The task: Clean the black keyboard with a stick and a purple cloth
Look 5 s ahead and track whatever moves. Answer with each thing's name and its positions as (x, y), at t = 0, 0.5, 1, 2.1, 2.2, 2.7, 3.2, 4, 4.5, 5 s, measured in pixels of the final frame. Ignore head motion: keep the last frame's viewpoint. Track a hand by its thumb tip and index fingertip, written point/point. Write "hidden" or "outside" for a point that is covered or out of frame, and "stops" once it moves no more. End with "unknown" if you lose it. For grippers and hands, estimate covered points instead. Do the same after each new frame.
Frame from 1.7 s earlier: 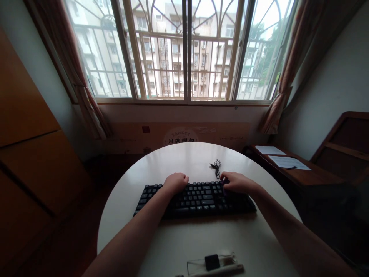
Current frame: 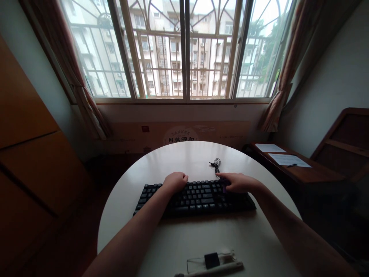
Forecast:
purple cloth: (227, 185) (228, 186) (224, 186) (229, 188) (229, 188) (227, 172) (214, 181) (151, 184) (147, 189) (143, 194)
left hand: (187, 177)/(185, 183) (188, 177)/(186, 183) (187, 177)/(185, 182) (189, 176)/(186, 183) (190, 175)/(186, 183) (190, 175)/(186, 181) (209, 180)/(211, 179) (165, 171)/(161, 176) unknown
right hand: (229, 190)/(217, 174) (230, 195)/(217, 174) (221, 195)/(215, 172) (230, 190)/(226, 181) (230, 190)/(227, 181) (225, 171)/(229, 169) (209, 184)/(214, 178) (228, 173)/(232, 178) (229, 173)/(236, 180) (229, 172)/(236, 179)

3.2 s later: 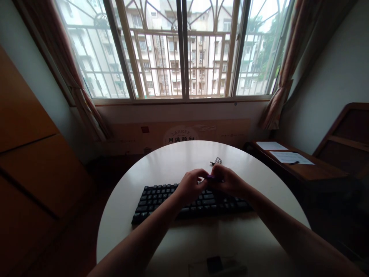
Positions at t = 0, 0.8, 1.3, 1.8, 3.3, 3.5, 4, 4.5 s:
purple cloth: (214, 182) (151, 186) (146, 191) (142, 196) stops
black keyboard: (195, 202) (196, 199) (196, 200) (198, 193) (202, 191) stops
left hand: (209, 181)/(212, 179) (164, 172)/(160, 177) unknown
right hand: (209, 185)/(215, 178) (229, 173)/(234, 178) (230, 172)/(237, 180) (231, 171)/(238, 178) (236, 166)/(241, 175) stops

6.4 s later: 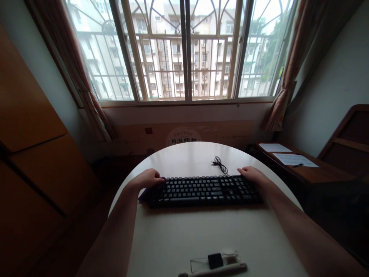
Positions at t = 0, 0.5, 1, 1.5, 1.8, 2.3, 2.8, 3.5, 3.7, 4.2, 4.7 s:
purple cloth: (150, 193) (150, 194) (151, 193) (151, 193) (151, 193) (152, 193) (154, 193) (154, 194) (154, 194) (154, 193) (158, 195)
left hand: (165, 181)/(159, 184) (164, 182)/(164, 179) (164, 181)/(164, 181) (164, 178)/(162, 176) (163, 182)/(164, 182) (162, 184)/(164, 183) (168, 183)/(167, 179) (169, 184)/(171, 181) (169, 184)/(171, 181) (168, 180)/(166, 180) (171, 184)/(171, 182)

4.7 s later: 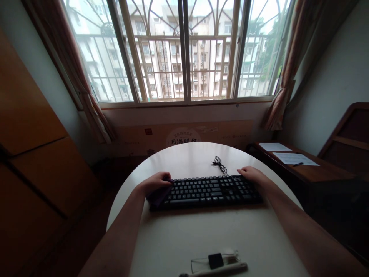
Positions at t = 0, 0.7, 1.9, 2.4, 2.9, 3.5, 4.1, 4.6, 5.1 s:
purple cloth: (158, 196) (158, 196) (159, 195) (162, 195) (163, 196) (163, 196) (163, 196) (161, 195) (166, 196)
left hand: (171, 185)/(171, 183) (172, 185)/(170, 183) (173, 182)/(169, 183) (176, 184)/(174, 182) (176, 184)/(173, 182) (176, 184)/(173, 182) (175, 184)/(173, 182) (175, 182)/(173, 181) (180, 184)/(179, 180)

